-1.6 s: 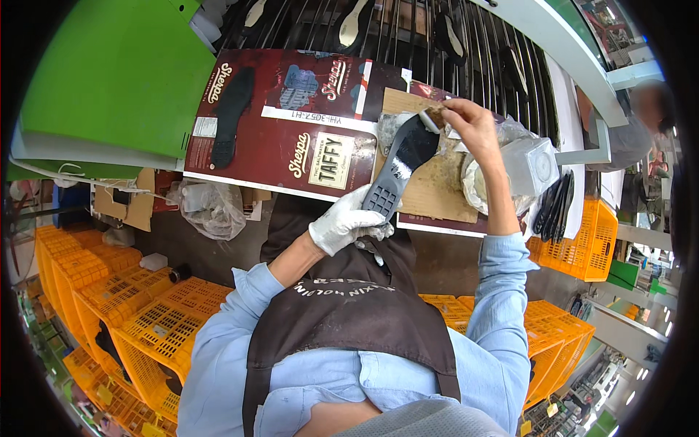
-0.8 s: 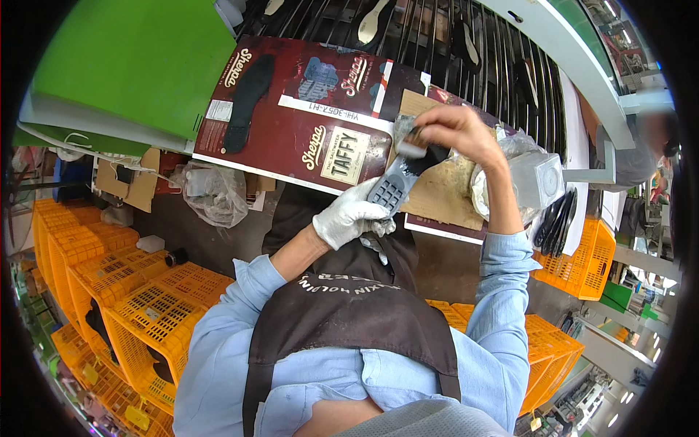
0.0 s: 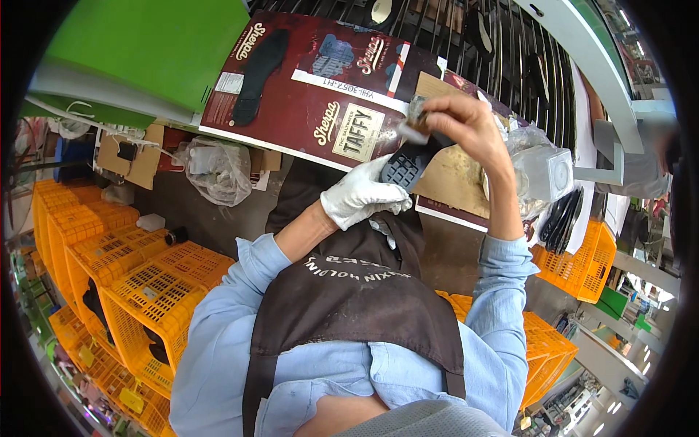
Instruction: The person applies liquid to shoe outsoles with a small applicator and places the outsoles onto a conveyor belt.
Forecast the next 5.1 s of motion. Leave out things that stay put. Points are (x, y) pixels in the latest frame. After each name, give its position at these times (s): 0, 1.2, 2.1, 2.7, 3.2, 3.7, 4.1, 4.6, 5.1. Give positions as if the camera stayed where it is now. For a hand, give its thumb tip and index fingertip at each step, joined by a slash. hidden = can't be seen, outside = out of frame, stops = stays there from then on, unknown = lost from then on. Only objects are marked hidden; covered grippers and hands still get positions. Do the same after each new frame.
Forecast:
black shoe outsole: (416, 156) (423, 143) (430, 143) (437, 140) (438, 145) (436, 142) (428, 145) (420, 143) (416, 144)
small applicator brush: (416, 128) (417, 173) (416, 183) (410, 186) (476, 132) (473, 115) (471, 109) (446, 103) (440, 95)
left hand: (403, 193)/(411, 169) (370, 138)/(418, 151) (378, 138)/(424, 157) (375, 135)/(430, 158) (401, 162)/(427, 169) (395, 165)/(418, 159) (381, 161)/(400, 146) (364, 159)/(391, 144) (357, 154)/(385, 143)
right hand: (425, 125)/(418, 114) (434, 187)/(434, 175) (422, 200)/(425, 188) (418, 201)/(422, 191) (483, 133)/(487, 126) (488, 115)/(489, 110) (484, 106)/(486, 99) (463, 97)/(461, 89) (448, 93)/(444, 86)

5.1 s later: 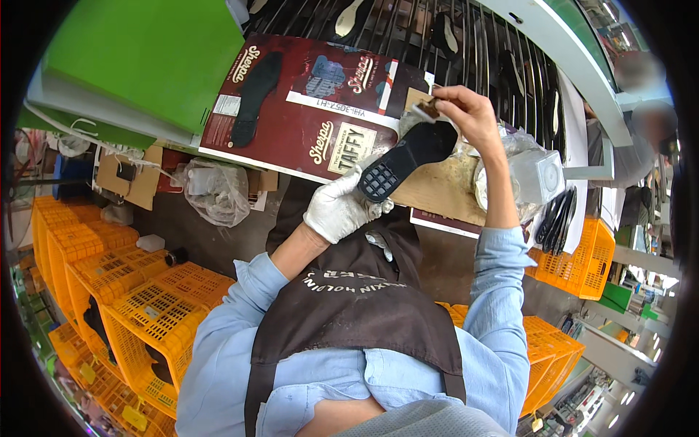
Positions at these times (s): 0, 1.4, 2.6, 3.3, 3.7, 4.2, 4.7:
black shoe outsole: (406, 158) (404, 160) (410, 153) (431, 118) outside (569, 3) (569, 3)
small applicator brush: (427, 109) (442, 127) (403, 191) (495, 198) (498, 210) (485, 188) (460, 167)
left hand: (351, 170)/(378, 159) (348, 173)/(375, 162) (365, 182)/(385, 153) (375, 167)/(396, 119) (592, 34)/(594, 51) outside outside
right hand: (434, 107)/(431, 101) (454, 121)/(452, 114) (423, 193)/(423, 184) (505, 203)/(514, 190) (509, 217)/(516, 208) (495, 195)/(493, 186) (469, 176)/(464, 173)

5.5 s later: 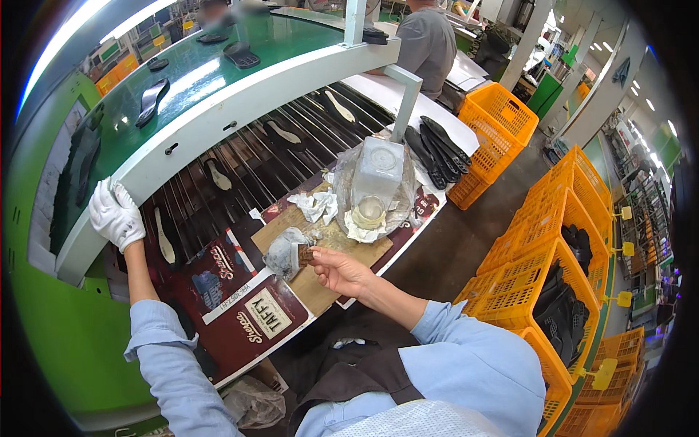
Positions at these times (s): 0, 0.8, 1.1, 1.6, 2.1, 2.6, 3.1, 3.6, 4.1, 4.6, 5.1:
small applicator brush: (303, 256) (302, 260) (301, 261) (304, 260) (302, 262) (307, 263) (316, 261) (309, 263) (310, 264) (312, 261) (303, 263)

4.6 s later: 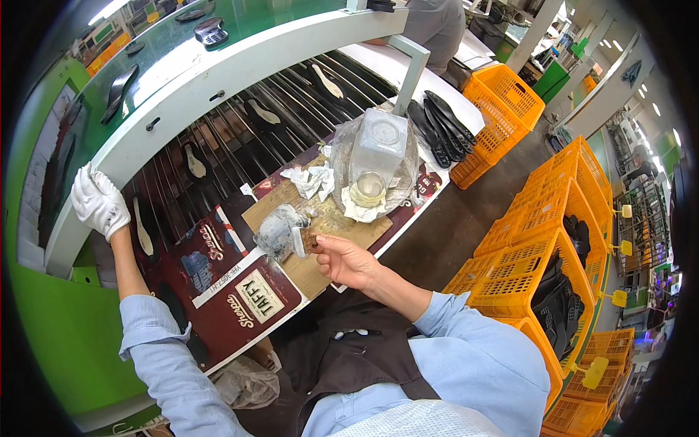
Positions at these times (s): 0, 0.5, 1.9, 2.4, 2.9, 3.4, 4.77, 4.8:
small applicator brush: (306, 241) (297, 244) (291, 249) (290, 251) (289, 252) (289, 253) (284, 257) (284, 257)
left hand: (94, 170)/(84, 163) (96, 171)/(85, 162) (99, 168)/(86, 160) (101, 171)/(90, 163) (108, 166)/(89, 162) (113, 162)/(88, 160) (114, 172)/(86, 163) (114, 171)/(86, 164)
right hand: (320, 237)/(311, 235) (311, 239)/(302, 237) (304, 243)/(295, 242) (304, 246)/(295, 244) (302, 246)/(295, 245) (302, 248)/(295, 247) (295, 252)/(289, 252) (295, 252)/(289, 252)

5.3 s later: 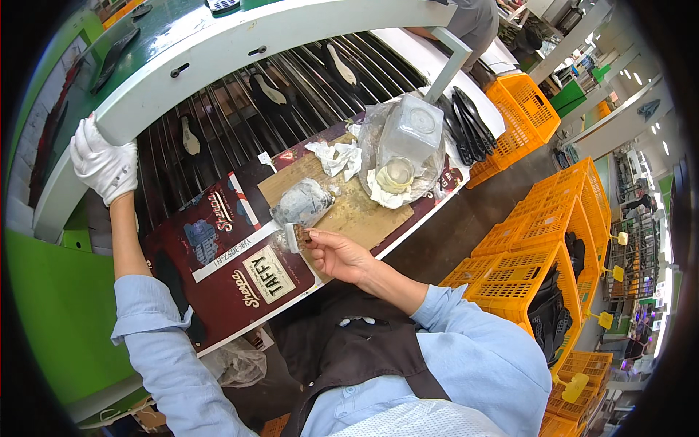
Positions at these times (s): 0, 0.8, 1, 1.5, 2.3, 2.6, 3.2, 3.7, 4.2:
small applicator brush: (299, 237) (296, 239) (300, 238) (350, 199) (401, 164) (395, 170) (398, 168) (366, 171) (316, 230)
black shoe outsole: (178, 295) (178, 295) (178, 295) (178, 295) (180, 288) (199, 282) (240, 243) (316, 225) (317, 228)
left hand: (121, 125)/(93, 113) (119, 141)/(91, 112) (122, 140)/(94, 115) (125, 225)/(124, 218) (204, 313)/(182, 316) (220, 305)/(211, 304) (267, 285)/(269, 277) (341, 272)/(337, 255) (345, 274)/(338, 252)
right hand: (312, 232)/(304, 233) (309, 235)/(302, 236) (315, 234)/(307, 233) (365, 199)/(359, 202) (405, 161)/(405, 149) (398, 170)/(398, 161) (406, 170)/(405, 160) (377, 170)/(373, 159) (326, 221)/(318, 212)

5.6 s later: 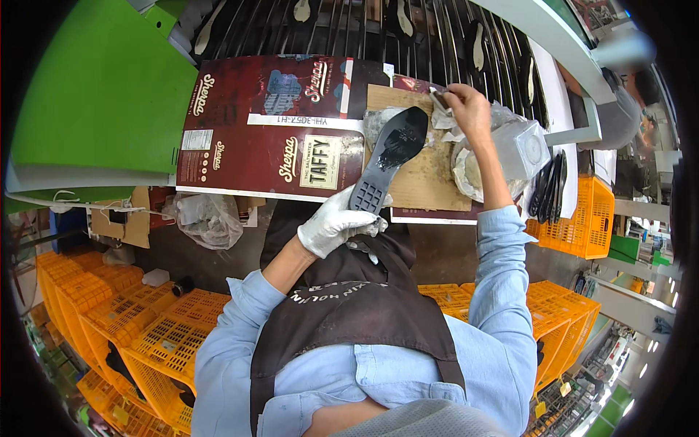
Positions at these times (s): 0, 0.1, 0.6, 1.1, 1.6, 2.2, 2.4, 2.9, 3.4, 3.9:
small applicator brush: (441, 98) (418, 112) (399, 117) (379, 123) (363, 150) (386, 171) (388, 153) (376, 191) (370, 209) (358, 213)
black shoe outsole: (388, 160) (385, 162) (381, 162) (376, 167) (371, 176) (374, 163) (376, 165) (383, 162) (385, 162) (389, 159)
left hand: (372, 218)/(381, 189) (367, 217)/(376, 187) (364, 215)/(374, 185) (361, 209)/(374, 186) (367, 215)/(375, 185) (366, 212)/(375, 186) (357, 201)/(376, 181) (333, 171)/(375, 171) (334, 168)/(383, 173) (327, 162)/(381, 174)
right hand: (442, 97)/(444, 91) (433, 100)/(432, 94) (409, 109)/(403, 102) (387, 123)/(382, 113) (373, 140)/(368, 131) (405, 177)/(402, 165) (402, 168)/(400, 155) (391, 208)/(390, 194) (382, 223)/(385, 212) (373, 220)/(374, 209)

